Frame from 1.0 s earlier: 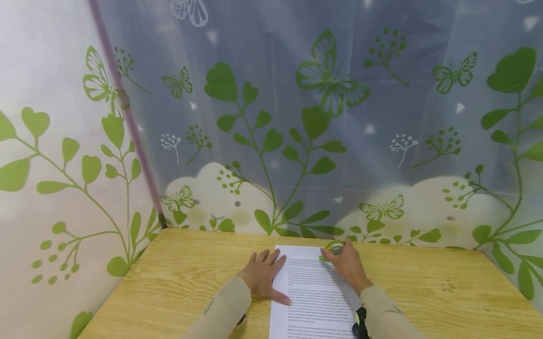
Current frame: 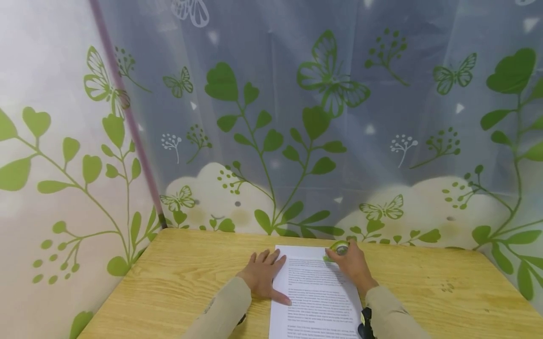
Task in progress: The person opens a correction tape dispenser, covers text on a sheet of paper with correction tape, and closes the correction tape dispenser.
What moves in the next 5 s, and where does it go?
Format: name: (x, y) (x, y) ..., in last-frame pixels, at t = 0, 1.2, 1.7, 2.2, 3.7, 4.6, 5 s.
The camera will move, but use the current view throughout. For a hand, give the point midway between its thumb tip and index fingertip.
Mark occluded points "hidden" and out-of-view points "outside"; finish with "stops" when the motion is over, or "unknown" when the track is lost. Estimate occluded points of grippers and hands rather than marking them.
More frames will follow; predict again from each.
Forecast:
green correction tape dispenser: (339, 249) (345, 249) (346, 250) (348, 250) (352, 250) (342, 248) (310, 248)
right hand: (334, 242) (340, 242) (342, 242) (344, 242) (346, 243) (333, 239) (303, 239)

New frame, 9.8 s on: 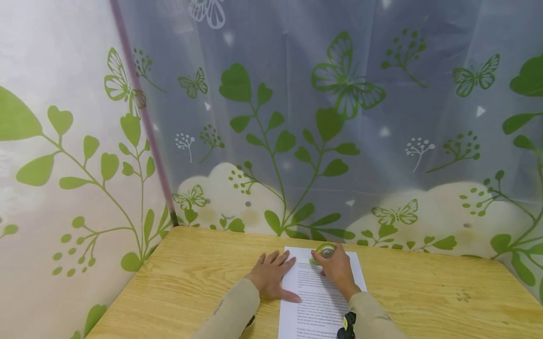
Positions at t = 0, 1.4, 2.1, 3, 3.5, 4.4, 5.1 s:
green correction tape dispenser: (325, 251) (330, 253) (335, 253) (339, 253) (342, 253) (347, 253) (349, 253)
right hand: (317, 245) (323, 246) (328, 246) (332, 247) (335, 247) (339, 247) (342, 248)

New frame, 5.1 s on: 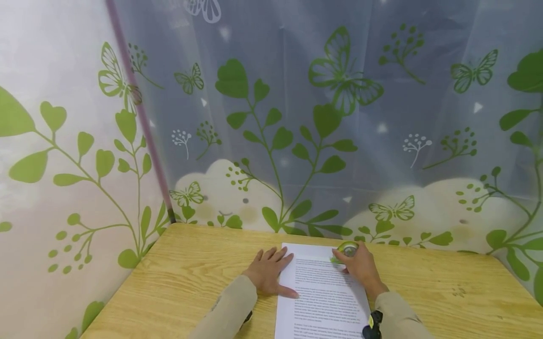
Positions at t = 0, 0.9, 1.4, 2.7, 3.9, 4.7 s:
green correction tape dispenser: (346, 250) (351, 250) (353, 251) (360, 252) (363, 252) (365, 252)
right hand: (339, 245) (342, 246) (345, 246) (350, 246) (353, 247) (357, 241)

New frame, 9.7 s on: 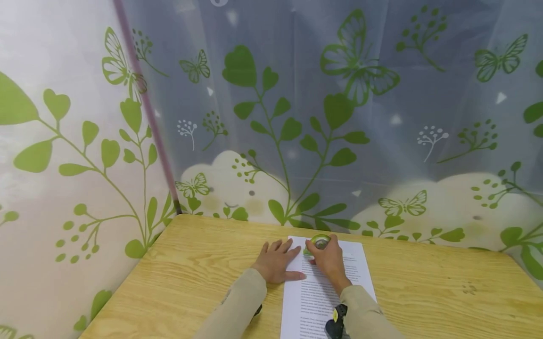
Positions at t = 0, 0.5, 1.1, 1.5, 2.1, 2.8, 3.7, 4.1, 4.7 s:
green correction tape dispenser: (319, 243) (321, 243) (323, 243) (325, 243) (327, 244) (331, 246) (336, 246) (339, 245) (341, 246)
right hand: (313, 236) (314, 237) (317, 237) (318, 237) (320, 239) (325, 240) (330, 239) (331, 240) (334, 241)

